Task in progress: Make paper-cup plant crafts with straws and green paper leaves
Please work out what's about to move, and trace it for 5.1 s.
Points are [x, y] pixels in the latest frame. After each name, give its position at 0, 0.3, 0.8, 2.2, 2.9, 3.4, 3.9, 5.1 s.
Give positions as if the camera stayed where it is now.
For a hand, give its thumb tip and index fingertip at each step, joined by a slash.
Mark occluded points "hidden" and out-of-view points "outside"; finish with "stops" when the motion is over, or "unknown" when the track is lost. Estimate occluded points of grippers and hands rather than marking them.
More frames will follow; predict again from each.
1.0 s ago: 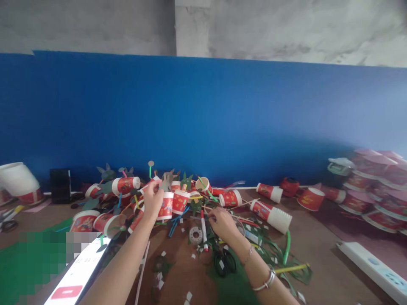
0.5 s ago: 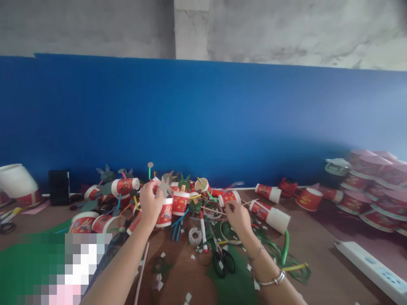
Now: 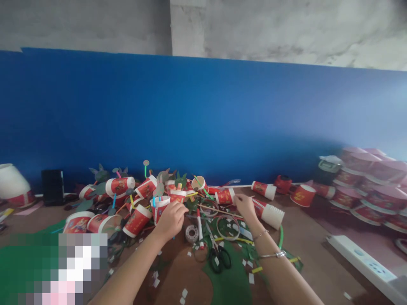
red and white paper cup: [225, 197] [225, 195] [194, 207] [188, 227] stops
black-handled scissors: [217, 252] [217, 252] [217, 252] [215, 235] [222, 263] [218, 269] [219, 257] [213, 264]
left hand: [182, 213]/[189, 214] [186, 217]/[192, 218] [205, 213]/[195, 199] [190, 226]/[183, 209] [185, 226]/[185, 221] [186, 228]/[188, 229] [188, 229]/[190, 229] [186, 226]/[187, 229]
right hand: [235, 198]/[231, 199] [236, 196]/[233, 198] [203, 210]/[199, 199] [224, 241]/[214, 218] [205, 238]/[209, 251] [199, 240]/[203, 254] [205, 240]/[215, 257] [204, 240]/[196, 251]

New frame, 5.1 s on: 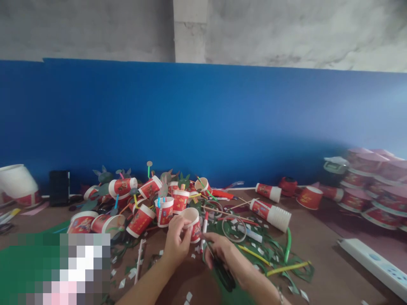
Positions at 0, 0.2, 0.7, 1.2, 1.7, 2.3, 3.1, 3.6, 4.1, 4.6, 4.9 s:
black-handled scissors: [218, 263] [216, 257] [221, 251] [217, 248] [216, 250] [218, 255] [216, 251] [209, 249] [212, 241] [217, 251] [213, 244]
right hand: [208, 240]/[201, 252] [223, 266]/[199, 239] [206, 248]/[205, 258] [206, 233]/[200, 276] [205, 236]/[198, 274] [208, 236]/[204, 272] [207, 238]/[197, 243] [211, 254]/[201, 242] [205, 248]/[199, 243] [207, 239]/[197, 243] [206, 243]/[198, 244]

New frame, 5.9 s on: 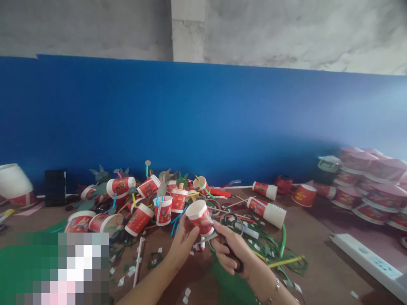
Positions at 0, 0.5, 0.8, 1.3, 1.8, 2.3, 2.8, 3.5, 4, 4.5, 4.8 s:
red and white paper cup: [200, 218] [193, 225] [193, 225] [191, 222] [187, 219] [195, 230] [200, 225] [196, 227] [192, 226] stops
black-handled scissors: [223, 241] [220, 240] [215, 236] [219, 236] [226, 239] [233, 228] [228, 241] [226, 242] [225, 242] [217, 247] [216, 247]
left hand: [197, 227]/[194, 209] [194, 223]/[195, 215] [195, 222]/[190, 216] [194, 223]/[188, 214] [187, 215]/[185, 212] [190, 219]/[195, 220] [204, 239]/[199, 216] [198, 233]/[197, 231] [195, 233]/[196, 234] [190, 228]/[192, 230] [190, 227]/[192, 228]
right hand: [212, 221]/[203, 231] [210, 231]/[201, 235] [215, 238]/[206, 227] [211, 229]/[208, 242] [215, 226]/[208, 235] [214, 228]/[211, 219] [211, 235]/[208, 227] [210, 233]/[206, 224] [213, 232]/[212, 242] [210, 243]/[210, 251] [210, 244]/[210, 252]

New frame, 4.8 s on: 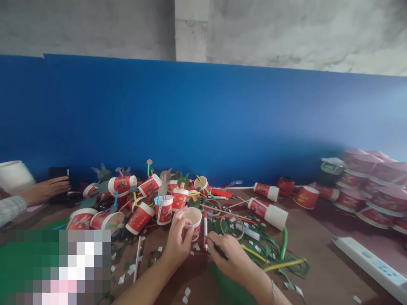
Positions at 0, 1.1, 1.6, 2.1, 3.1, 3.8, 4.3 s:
right hand: [211, 244]/[210, 252] [207, 239]/[205, 250] [207, 247]/[207, 254] [208, 236]/[201, 246] [206, 241]/[206, 252] [208, 238]/[202, 247] [203, 245]/[204, 253]

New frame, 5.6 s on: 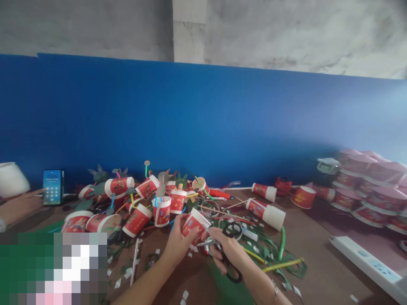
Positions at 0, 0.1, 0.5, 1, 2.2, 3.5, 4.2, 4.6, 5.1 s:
red and white paper cup: [195, 226] [194, 226] [193, 221] [189, 226] [193, 230] [194, 233] stops
black-handled scissors: [218, 242] [217, 243] [218, 242] [217, 250] [223, 249] [220, 252] [218, 252] [217, 255] [220, 250]
left hand: [196, 227]/[190, 217] [195, 227]/[189, 218] [194, 227]/[186, 212] [194, 228]/[189, 216] [188, 235]/[196, 218] [191, 237]/[200, 224] [192, 238]/[200, 224] [190, 239]/[202, 226] [190, 239]/[200, 227]
right hand: [209, 230]/[203, 239] [208, 230]/[203, 240] [208, 235]/[209, 245] [207, 240]/[201, 253] [211, 238]/[204, 250] [209, 243]/[205, 256] [208, 241]/[202, 254] [207, 253]/[212, 263] [207, 245]/[207, 257]

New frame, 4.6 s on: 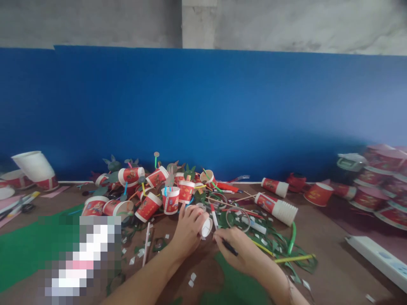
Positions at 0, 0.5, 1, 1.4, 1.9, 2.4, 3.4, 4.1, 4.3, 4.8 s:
red and white paper cup: [203, 224] [202, 224] [201, 223] [201, 223] [205, 227] [203, 223] [198, 219] [180, 192] [181, 199] [197, 219]
black-handled scissors: [225, 243] [228, 239] [226, 239] [227, 242] [225, 238] [238, 247] [232, 214] [238, 216] [238, 216] hidden
left hand: [198, 227]/[210, 216] [198, 227]/[208, 217] [197, 226]/[206, 215] [200, 228]/[208, 216] [207, 230]/[212, 220] [200, 226]/[209, 214] [195, 204]/[200, 207] [174, 175]/[186, 177] [177, 183]/[186, 187] [194, 202]/[201, 208]
right hand: [215, 241]/[220, 250] [215, 234]/[214, 244] [217, 231]/[211, 240] [213, 235]/[214, 247] [216, 237]/[219, 250] [234, 249]/[227, 252] [237, 217]/[237, 208] [155, 250]/[158, 248] [200, 209]/[199, 210] [222, 200]/[219, 200]

